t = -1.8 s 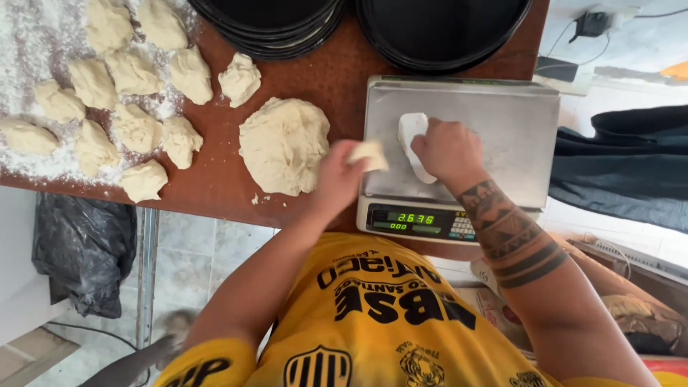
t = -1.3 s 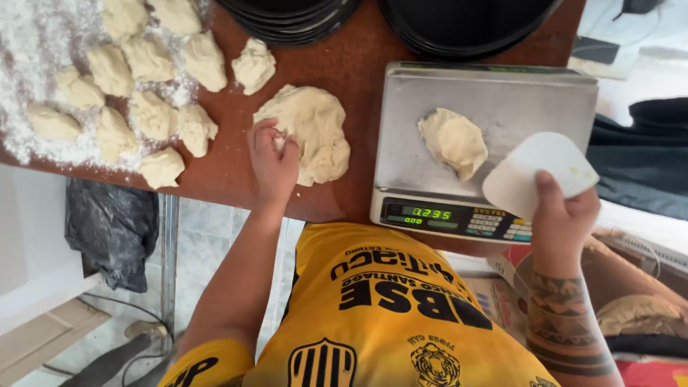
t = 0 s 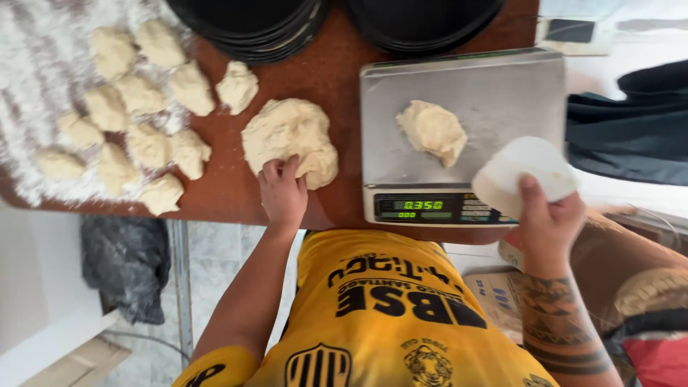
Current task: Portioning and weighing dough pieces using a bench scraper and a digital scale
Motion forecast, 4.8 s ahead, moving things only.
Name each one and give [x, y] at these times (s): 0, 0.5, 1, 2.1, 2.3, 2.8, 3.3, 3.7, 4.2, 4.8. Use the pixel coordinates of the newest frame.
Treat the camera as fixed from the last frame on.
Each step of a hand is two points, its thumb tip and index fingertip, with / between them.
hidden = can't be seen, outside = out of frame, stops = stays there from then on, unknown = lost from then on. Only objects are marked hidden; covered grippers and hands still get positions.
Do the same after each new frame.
white plastic dough scraper: [522, 176] [512, 175] [522, 195] [360, 166] [309, 173] [294, 204] [277, 207] [250, 147] [263, 155] [264, 171]
dough portion: [432, 131] [432, 131] [452, 126] [167, 200] [105, 157] [74, 49] stops
left hand: [301, 176]/[298, 157] [325, 180]/[333, 164] [462, 150]/[449, 109] [135, 212]/[135, 208] [47, 168]/[61, 171] [161, 150]/[169, 147] [279, 170]/[267, 128] [256, 168]/[255, 155] [246, 197]/[240, 182] [244, 192]/[240, 180]
right hand: [528, 176]/[530, 178] [517, 174]/[523, 184] [533, 192]/[535, 204] [359, 168]/[374, 153] [306, 176]/[323, 163] [290, 208]/[307, 215] [267, 201]/[296, 194] [247, 160]/[265, 153] [256, 160]/[280, 153] [254, 175]/[275, 171]

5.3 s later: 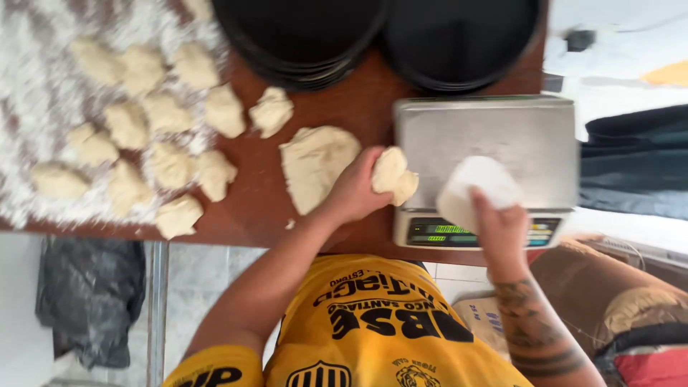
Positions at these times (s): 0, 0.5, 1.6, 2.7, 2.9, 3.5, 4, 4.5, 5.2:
white plastic dough scraper: [477, 191] [576, 230] [503, 187] [597, 196] [619, 204] [589, 198] [492, 174] [488, 143] [609, 215]
dough portion: [393, 175] [535, 164] [510, 163] [510, 163] [510, 163] [510, 163] [510, 155] [510, 157] [510, 160]
left hand: [395, 196]/[386, 151] [543, 122]/[581, 87] [463, 176]/[465, 163] [364, 154]/[356, 153] [409, 182]/[405, 177] [456, 172]/[455, 160] [456, 179]/[454, 168] [385, 163]/[384, 150] [346, 186]/[339, 178]
right hand: [466, 190]/[482, 197] [581, 228]/[577, 228] [504, 187]/[520, 185] [600, 197]/[613, 195] [625, 204]/[640, 197] [593, 198]/[597, 194] [492, 178]/[506, 178] [497, 141]/[505, 144] [613, 218]/[625, 212]

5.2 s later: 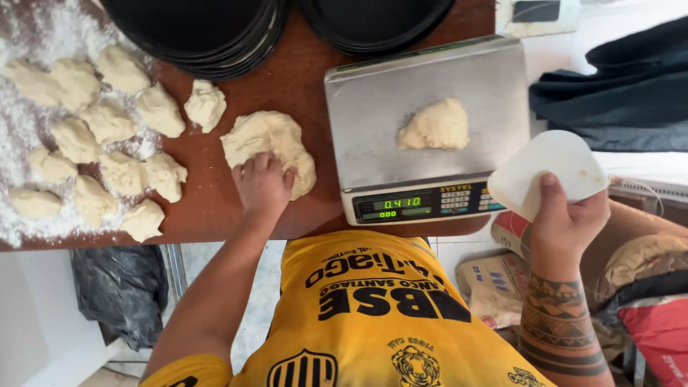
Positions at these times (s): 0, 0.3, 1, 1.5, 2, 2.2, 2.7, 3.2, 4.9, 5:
white plastic dough scraper: [546, 173] [539, 191] [483, 176] [437, 144] [402, 129] [382, 125] [481, 149] [594, 190] hidden [304, 214]
dough portion: [435, 126] [435, 126] [435, 126] [435, 126] [435, 126] [435, 126] [435, 126] [435, 126] [17, 68] [5, 30]
left hand: [287, 171]/[279, 164] [291, 183]/[281, 173] [355, 169]/[355, 154] [390, 155]/[386, 121] [388, 142]/[383, 141] [351, 139]/[351, 131] [302, 177]/[280, 177] [414, 117]/[410, 92] [2, 59]/[10, 70] outside
right hand: [548, 176]/[566, 167] [543, 191]/[556, 183] [482, 179]/[497, 184] [439, 147]/[462, 148] [403, 130]/[418, 127] [387, 119]/[404, 113] [484, 150]/[492, 138] [598, 195]/[619, 180] unknown

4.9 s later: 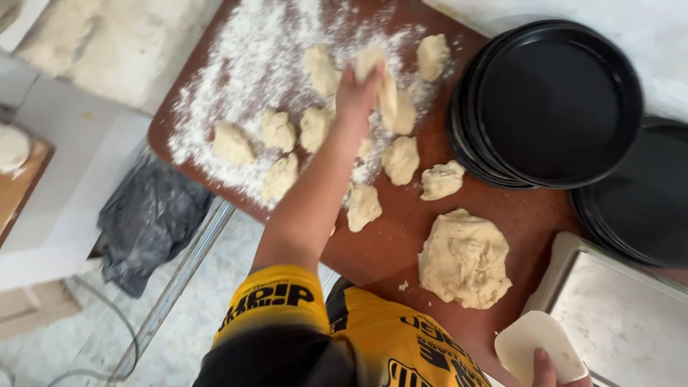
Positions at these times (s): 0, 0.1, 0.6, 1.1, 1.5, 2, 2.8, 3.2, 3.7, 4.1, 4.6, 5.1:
white plastic dough scraper: hidden [541, 361] [489, 326] [470, 314] [434, 254] [400, 247] outside outside outside outside [458, 298] [414, 272]
dough portion: [378, 82] [394, 54] hidden hidden hidden hidden [452, 59] stops
dough portion: hidden hidden hidden hidden [414, 252] [380, 262] [647, 341] stops
left hand: [380, 72]/[349, 67] [387, 51]/[342, 47] [457, 288]/[483, 229] [451, 251]/[457, 228] [418, 257]/[418, 237] [381, 267]/[375, 245] [677, 383]/outside [587, 318]/[579, 309] [467, 340]/[458, 324] [429, 290]/[400, 260] [421, 280]/[411, 265] [392, 281]/[385, 269]

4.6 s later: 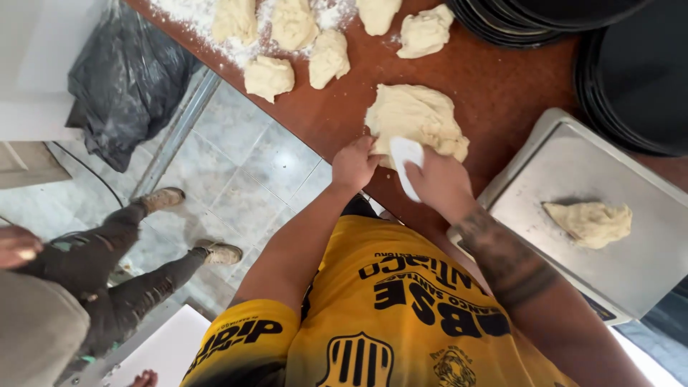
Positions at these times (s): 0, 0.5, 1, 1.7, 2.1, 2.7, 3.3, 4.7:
white plastic dough scraper: [407, 166] [370, 140] [559, 256] outside outside [677, 287] [673, 321] [679, 318]
dough portion: [589, 223] [589, 223] [589, 223] [589, 223] [589, 223] [589, 223] [619, 231] [658, 239]
small dough piece: hidden [348, 150] [496, 151] [559, 191] [559, 191] [559, 191] hidden hidden
left hand: [381, 156]/[374, 141] [348, 152]/[342, 139] [513, 169]/[517, 119] [485, 179]/[476, 167] [460, 193]/[457, 187] [444, 147]/[450, 145] [616, 283]/[619, 208] [599, 151]/[596, 144]
right hand: [404, 165]/[419, 164] [373, 135]/[382, 136] [558, 251]/[564, 256] outside outside [687, 294]/outside [683, 326]/[682, 323] outside

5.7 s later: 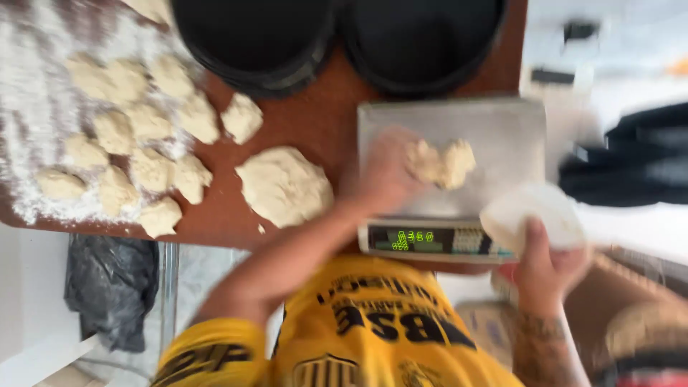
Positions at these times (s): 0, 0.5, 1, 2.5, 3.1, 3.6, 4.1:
white plastic dough scraper: [532, 218] [432, 208] [344, 199] [260, 195] [254, 170] [271, 200] [277, 176]
large dough mass: [284, 186] [284, 186] [284, 186] [293, 182] [287, 177] stops
dough portion: [442, 163] [348, 123] [148, 196] hidden hidden hidden hidden
left hand: [427, 182]/[420, 150] [372, 129]/[387, 117] [175, 195]/[171, 188] [275, 200]/[266, 174] [258, 210]/[249, 192] [253, 219]/[244, 202] [274, 219]/[252, 171]

